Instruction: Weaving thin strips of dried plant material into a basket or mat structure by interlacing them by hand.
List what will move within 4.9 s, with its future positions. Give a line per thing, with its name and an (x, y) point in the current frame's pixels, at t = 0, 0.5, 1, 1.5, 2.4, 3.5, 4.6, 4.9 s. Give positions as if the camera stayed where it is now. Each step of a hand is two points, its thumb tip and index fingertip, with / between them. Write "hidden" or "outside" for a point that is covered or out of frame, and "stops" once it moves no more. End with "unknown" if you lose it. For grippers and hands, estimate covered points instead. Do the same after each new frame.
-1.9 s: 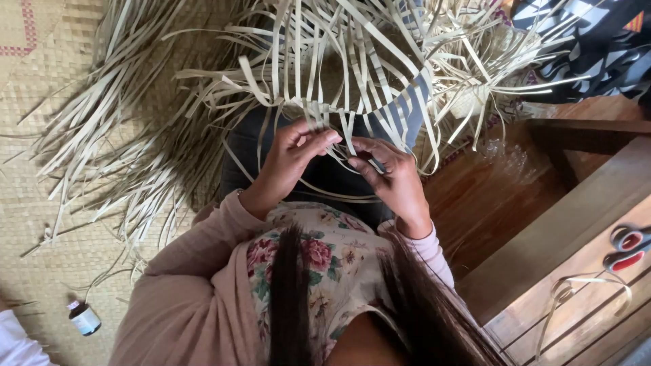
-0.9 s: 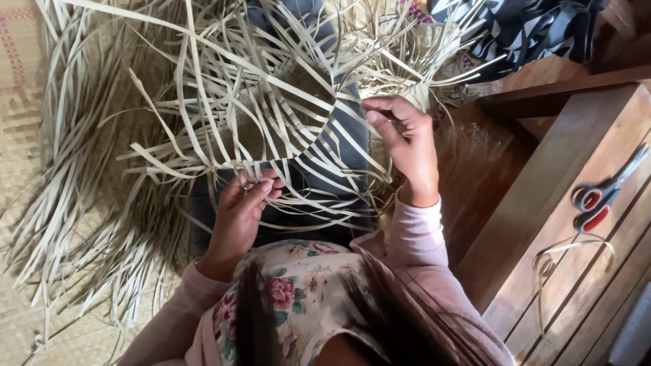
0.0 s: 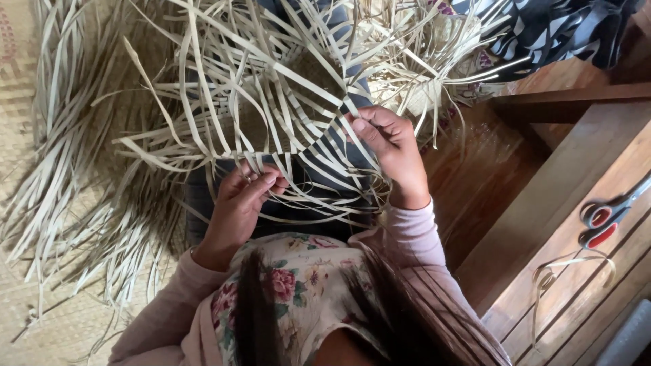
partly woven straw basket: (273, 97) (262, 99) (258, 100) (251, 107) (256, 111) (258, 110) (258, 111) (257, 105)
left hand: (271, 176)/(274, 172) (274, 177)/(278, 171) (266, 179)/(270, 173) (265, 184)/(271, 168) (266, 176)/(280, 163) (272, 169)/(290, 172) (288, 176)/(290, 170) (276, 167)/(280, 157)
right hand: (357, 123)/(349, 121) (337, 129)/(338, 131) (347, 120)/(348, 124) (342, 120)/(341, 127) (336, 130)/(337, 139) (334, 139)/(337, 147) (317, 155)/(326, 153) (327, 144)/(330, 144)

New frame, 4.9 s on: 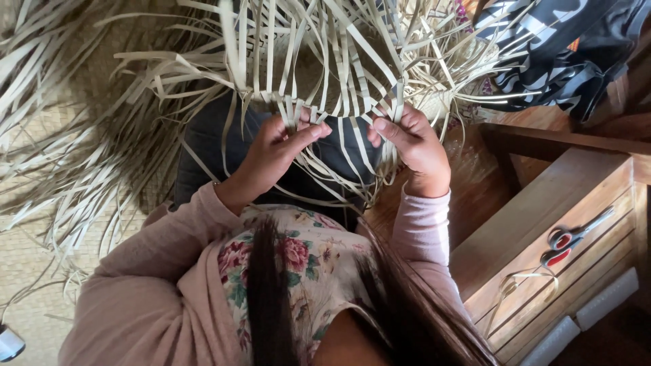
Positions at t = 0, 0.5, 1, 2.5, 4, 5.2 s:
partly woven straw basket: (317, 61) (316, 56) (311, 46) (326, 50) (318, 49) (309, 64)
left hand: (319, 131)/(320, 123) (338, 133)/(342, 129) (327, 132)/(335, 117) (328, 126)/(340, 128) (327, 122)/(336, 116) (343, 48)/(328, 60)
right hand: (374, 122)/(374, 124) (360, 127)/(363, 131) (365, 129)/(364, 127) (377, 128)/(379, 118) (359, 126)/(356, 121) (351, 115)/(341, 103)

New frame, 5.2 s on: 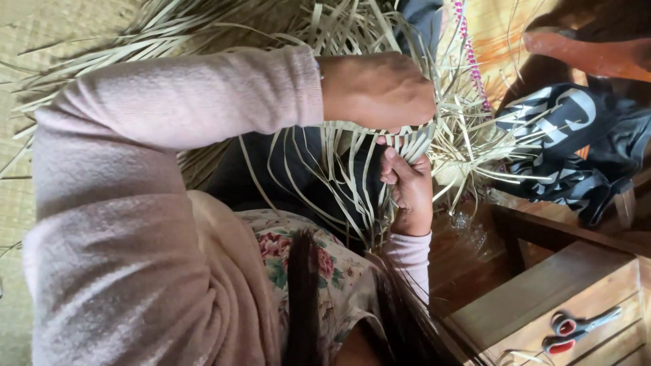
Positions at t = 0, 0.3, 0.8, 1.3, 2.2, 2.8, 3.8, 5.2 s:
partly woven straw basket: (368, 102) (364, 101) (354, 94) (355, 96) (367, 99) (370, 100) (373, 101) (382, 94)
left hand: (399, 96)/(385, 102) (336, 66)/(333, 84) (308, 97)/(310, 91) (309, 93)/(319, 92) (327, 99)/(320, 104) (328, 101)/(305, 112) (338, 106)/(310, 113) (333, 109)/(332, 109)
right hand: (389, 150)/(382, 139) (388, 151)/(381, 142) (389, 151)/(381, 139) (395, 152)/(388, 141) (404, 157)/(399, 150) (412, 155)/(409, 148) (412, 155)/(410, 152) (452, 149)/(461, 147)

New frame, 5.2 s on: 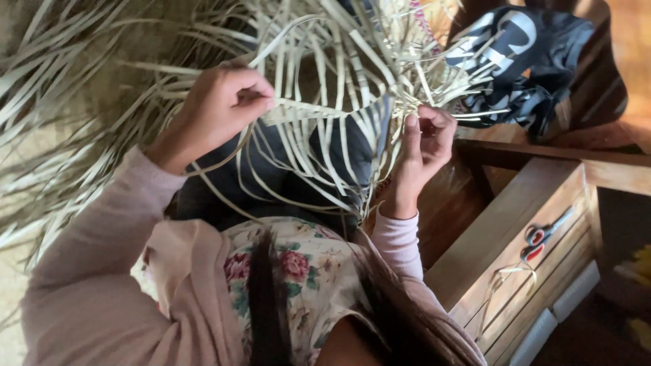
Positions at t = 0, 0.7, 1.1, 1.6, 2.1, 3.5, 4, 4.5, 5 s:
partly woven straw basket: (320, 73) (326, 69) (318, 75) (313, 74) (310, 77) (296, 72) (299, 71) (295, 71) (294, 72)
left hand: (271, 103)/(269, 104) (271, 106)/(275, 101) (273, 107)/(272, 103) (274, 100)/(266, 104) (270, 102)/(263, 105) (255, 96)/(259, 92) (263, 104)/(266, 89) (258, 97)/(265, 90) (265, 105)/(261, 117)
right hand: (410, 116)/(419, 112) (382, 110)/(383, 112) (367, 130)/(376, 108) (341, 128)/(341, 113) (332, 127)/(318, 119) (291, 127)/(285, 115) (292, 131)/(287, 115) (295, 124)/(288, 112) (292, 129)/(290, 120)

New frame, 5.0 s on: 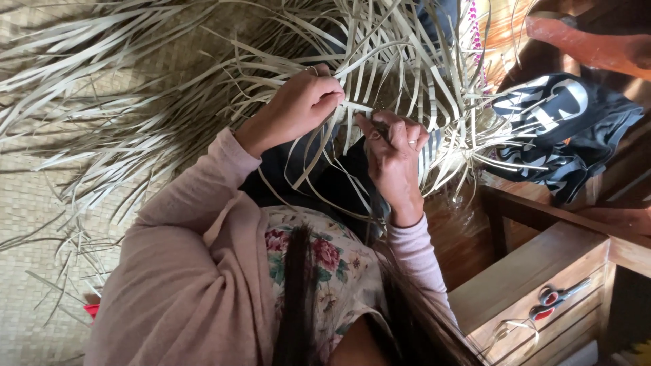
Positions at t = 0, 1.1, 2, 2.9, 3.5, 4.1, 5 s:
partly woven straw basket: (376, 76) (379, 78) (394, 76) (412, 88) (413, 98) (418, 101) (433, 94)
left hand: (339, 100)/(332, 109) (345, 101)/(340, 105) (354, 94)/(352, 92) (372, 118)/(371, 120) (368, 119)/(369, 121) (371, 119)/(371, 119) (364, 117)/(364, 117)
right hand: (358, 127)/(359, 119) (363, 128)/(357, 114) (354, 141)/(354, 139) (365, 161)/(387, 141) (358, 174)/(378, 154) (364, 175)/(377, 159) (396, 171)/(403, 155)

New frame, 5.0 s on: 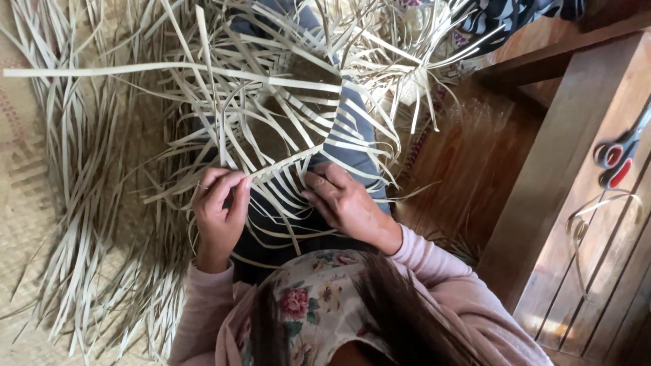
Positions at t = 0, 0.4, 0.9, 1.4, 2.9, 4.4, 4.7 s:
right hand: (304, 192)/(299, 175) (305, 200)/(298, 185) (346, 169)/(346, 171) (345, 100)/(356, 80) (330, 111)/(333, 99) (341, 104)/(345, 88) (341, 106)/(338, 93)

